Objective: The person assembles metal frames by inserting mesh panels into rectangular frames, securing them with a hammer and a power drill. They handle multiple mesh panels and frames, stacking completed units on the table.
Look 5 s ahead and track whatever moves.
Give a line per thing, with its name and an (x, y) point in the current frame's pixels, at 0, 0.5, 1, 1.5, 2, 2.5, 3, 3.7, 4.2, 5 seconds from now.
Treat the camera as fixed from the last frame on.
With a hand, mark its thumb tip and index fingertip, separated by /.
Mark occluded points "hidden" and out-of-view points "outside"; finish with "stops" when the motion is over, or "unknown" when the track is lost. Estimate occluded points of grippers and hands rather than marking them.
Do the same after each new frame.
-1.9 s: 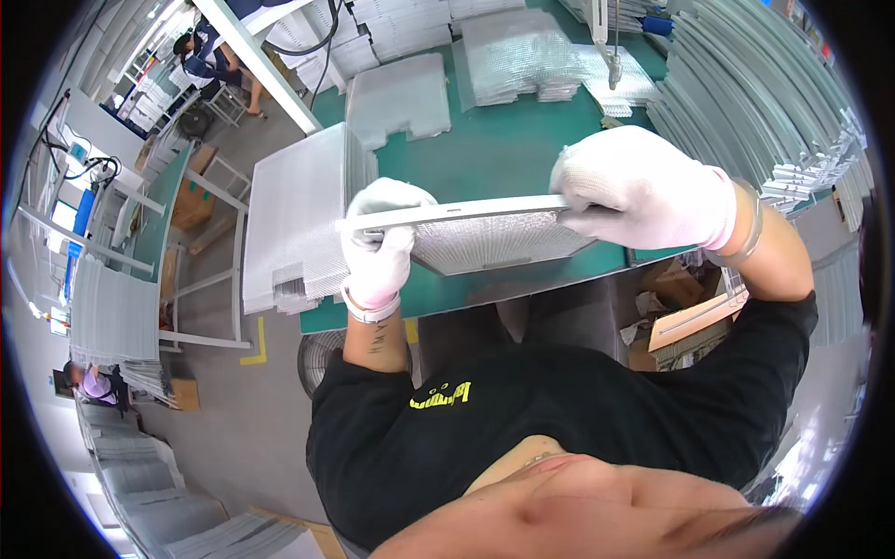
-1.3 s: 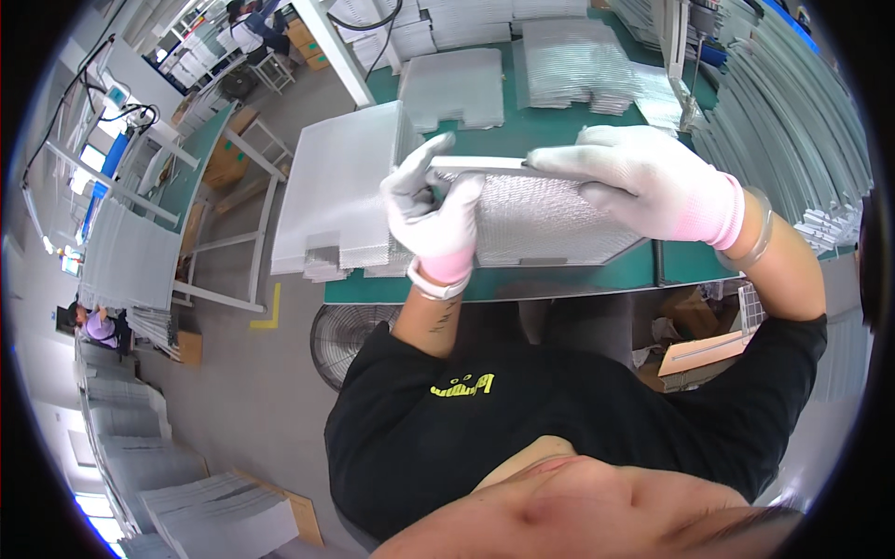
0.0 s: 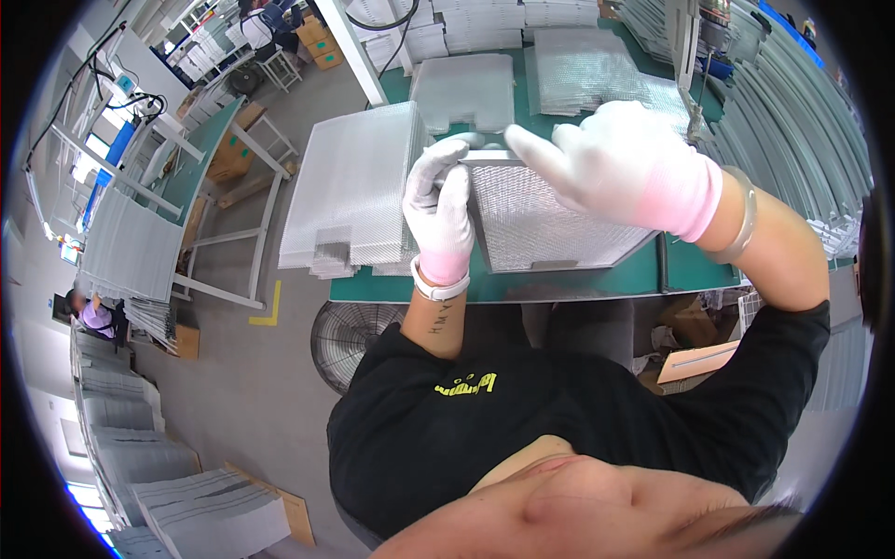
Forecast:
metal-framed mesh filter panel: (548, 214) (556, 217) (563, 228) (555, 231) (546, 228) (543, 233) (556, 233) (579, 218) (625, 174) (607, 217)
mallet with black handle and yellow-green tip: (661, 257) (661, 257) (661, 257) (661, 257) (661, 257) (661, 257) (661, 257) (661, 257) (661, 235) (680, 259)
left hand: (457, 171)/(458, 147) (465, 175)/(462, 152) (466, 186)/(463, 167) (473, 182)/(471, 156) (490, 195)/(477, 172) (491, 203)/(472, 183) (478, 209)/(479, 203) (481, 202)/(475, 185) (618, 129)/(638, 114) (639, 199)/(649, 180)
right hand: (568, 166)/(550, 145) (522, 181)/(530, 160) (520, 198)/(526, 180) (518, 186)/(528, 169) (577, 197)/(548, 157) (550, 204)/(559, 186) (597, 222)/(611, 203) (677, 205)/(663, 162) (657, 258)/(666, 237) (659, 274)/(659, 272)

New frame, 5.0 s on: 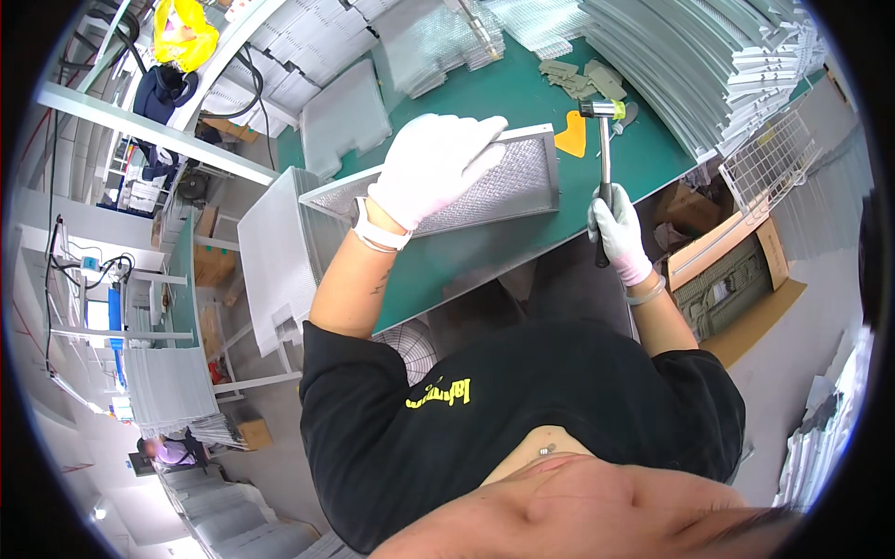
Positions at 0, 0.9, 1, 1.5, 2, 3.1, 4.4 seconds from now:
metal-framed mesh filter panel: (468, 193) (417, 198) (419, 198) (417, 199) (418, 199) (420, 194) hidden
mallet with black handle and yellow-green tip: (606, 175) (633, 180) (680, 114) (765, 127) (665, 147) (564, 176) (564, 176)
orange power drill with gray screw feeder: (473, 20) (473, 20) (473, 20) hidden hidden (470, 43) (422, 114)
left hand: (496, 153)/(498, 125) (537, 164)/(521, 136) (550, 163)/(519, 133) (557, 154)/(518, 127) (558, 153)/(521, 131) (556, 137)/(542, 135) (552, 144)/(552, 140)
right hand: (592, 201)/(593, 197) (624, 209)/(610, 188) (684, 167)/(695, 106) (766, 159)/(761, 87) (690, 183)/(676, 120) unknown

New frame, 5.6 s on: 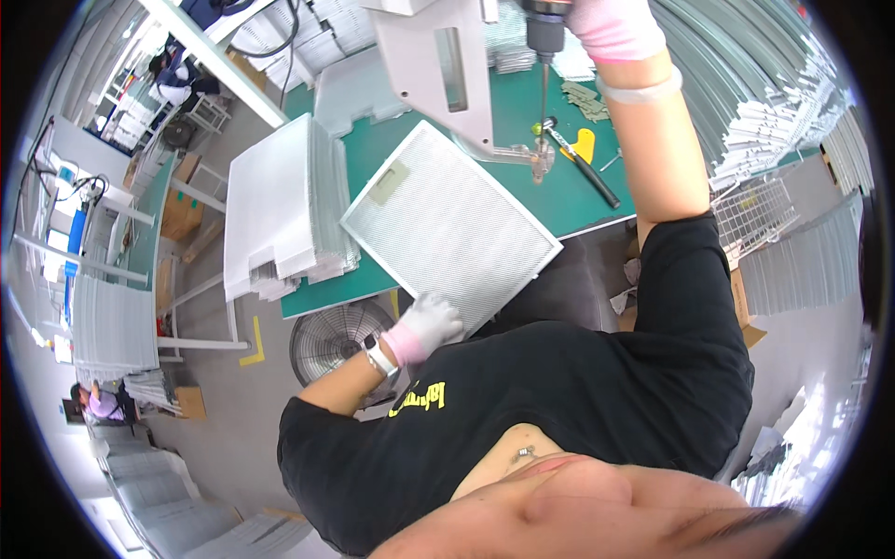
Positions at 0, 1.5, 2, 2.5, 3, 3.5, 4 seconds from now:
metal-framed mesh filter panel: (450, 226) (516, 275) (519, 275) (516, 274) (518, 284) (512, 271) (474, 236)
orange power drill with gray screw feeder: (475, 42) (485, 128) (514, 118) (522, 123) (546, 136) (516, 86) (613, 2)
left hand: (453, 332)/(456, 321) (490, 269)/(485, 246) (495, 270)/(495, 247) (495, 271)/(492, 245) (503, 277)/(506, 250) (496, 259)/(486, 230) (443, 164)/(433, 139)
right hand: outside (522, 44)/(496, 70) (516, 62)/(493, 113) (527, 59)/(498, 98) (542, 99)/(495, 84) outside unknown

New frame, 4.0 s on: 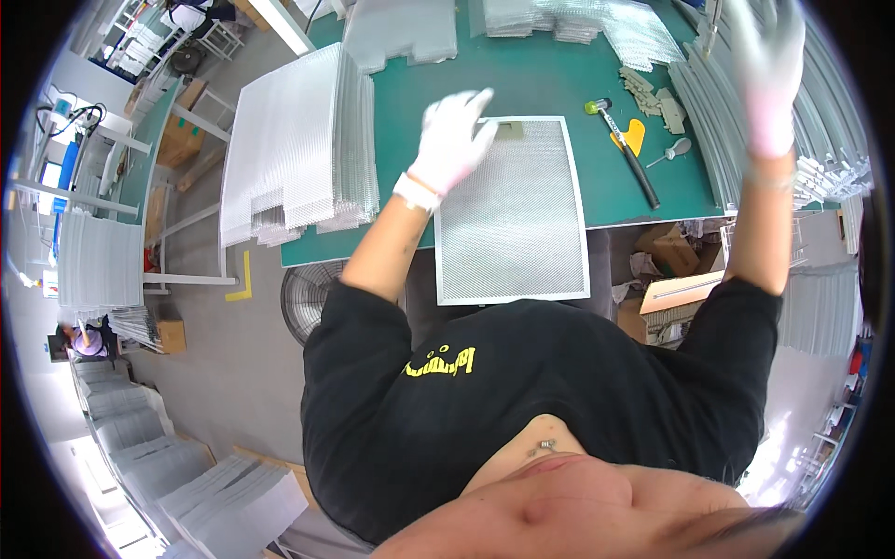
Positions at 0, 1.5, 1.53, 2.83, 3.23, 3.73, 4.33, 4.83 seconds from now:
metal-framed mesh filter panel: (510, 210) (506, 184) (512, 183) hidden hidden hidden hidden hidden
notched flat mesh sheet: hidden hidden hidden (285, 135) (281, 133) (263, 120) (225, 108) (492, 154)
left hand: (491, 126)/(484, 96) (421, 277)/(427, 258) (418, 273)/(425, 253) (321, 231)/(317, 185) (333, 185)/(283, 173) (242, 152)/(225, 171) (165, 166)/(169, 184) (529, 270)/(485, 243)

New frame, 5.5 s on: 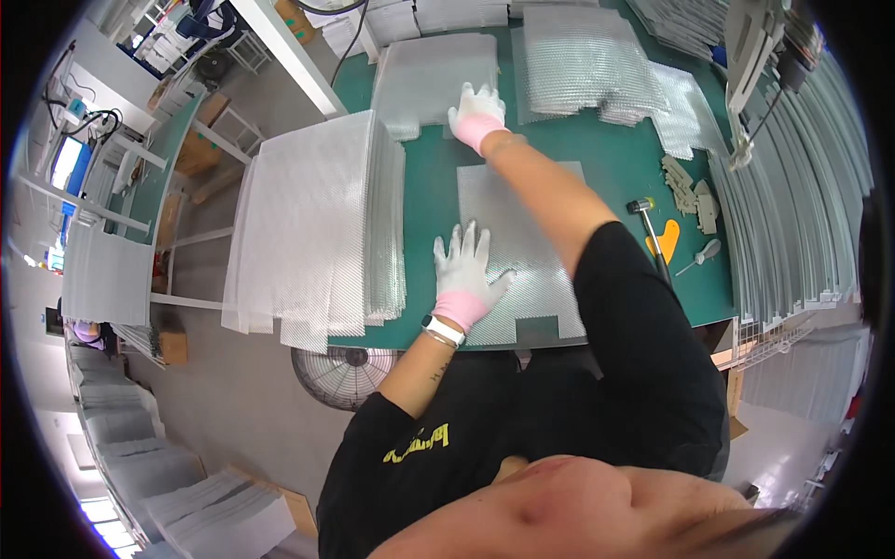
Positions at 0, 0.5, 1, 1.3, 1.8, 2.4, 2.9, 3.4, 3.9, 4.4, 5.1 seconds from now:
notched fine mesh sheet: (435, 78) (431, 74) (439, 34) (511, 227) (525, 247) (523, 248) (531, 250) (531, 250) hidden hidden hidden
notched corrugated mesh sheet: (587, 59) (587, 59) (587, 59) (587, 59) (587, 59) (587, 59) (587, 59) (593, 57) (538, 244) (529, 250) (519, 250)
left hand: (510, 272)/(482, 228) (514, 273)/(487, 230) (505, 264)/(472, 217) (455, 295)/(433, 254) (489, 301)/(455, 269) (486, 302)/(451, 268) (510, 100)/(472, 84) (524, 67)/(494, 38) (486, 307)/(441, 262) (488, 304)/(466, 270) (486, 305)/(482, 267)
right hand: (460, 111)/(470, 93) (456, 71)/(469, 44) (530, 18)/outside (604, 254)/(605, 215) (593, 291)/(596, 263) (584, 295)/(589, 267) (627, 104)/(640, 82) (656, 95)/(670, 71) (595, 307)/(615, 260) (582, 302)/(596, 262) (549, 237)/(548, 212)

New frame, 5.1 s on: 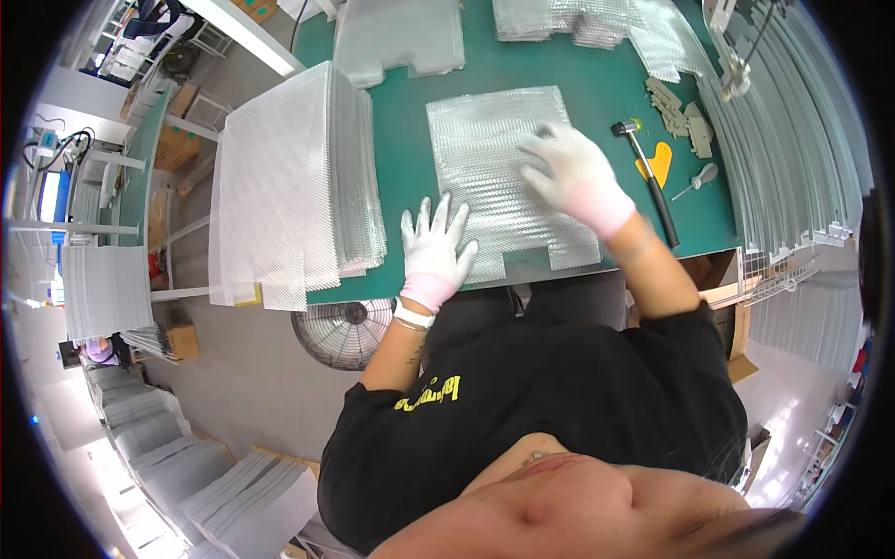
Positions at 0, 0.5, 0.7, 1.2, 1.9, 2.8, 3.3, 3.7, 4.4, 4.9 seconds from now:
notched fine mesh sheet: (399, 35) (388, 27) (388, 25) (368, 1) (429, 45) (516, 187) (515, 182) (525, 174) stops
shiny coarse mesh sheet: (671, 42) (671, 42) (671, 42) (671, 42) (671, 42) (671, 42) (671, 42) (660, 31) (684, 26) (491, 133)
left hand: (472, 244)/(463, 204) (478, 246)/(466, 207) (479, 245)/(468, 206) (478, 241)/(466, 203) (472, 232)/(457, 195) (472, 237)/(433, 199) (469, 239)/(433, 199) (464, 242)/(454, 201) (471, 241)/(455, 201) (492, 214)/(472, 177)
right hand: (529, 165)/(525, 139) (430, 48)/(443, 35) (422, 20)/outside outside (544, 37)/outside (575, 229)/(583, 199) (574, 232)/(580, 206) (638, 68)/(653, 67) (677, 19)/(714, 23) (552, 259)/(589, 203)

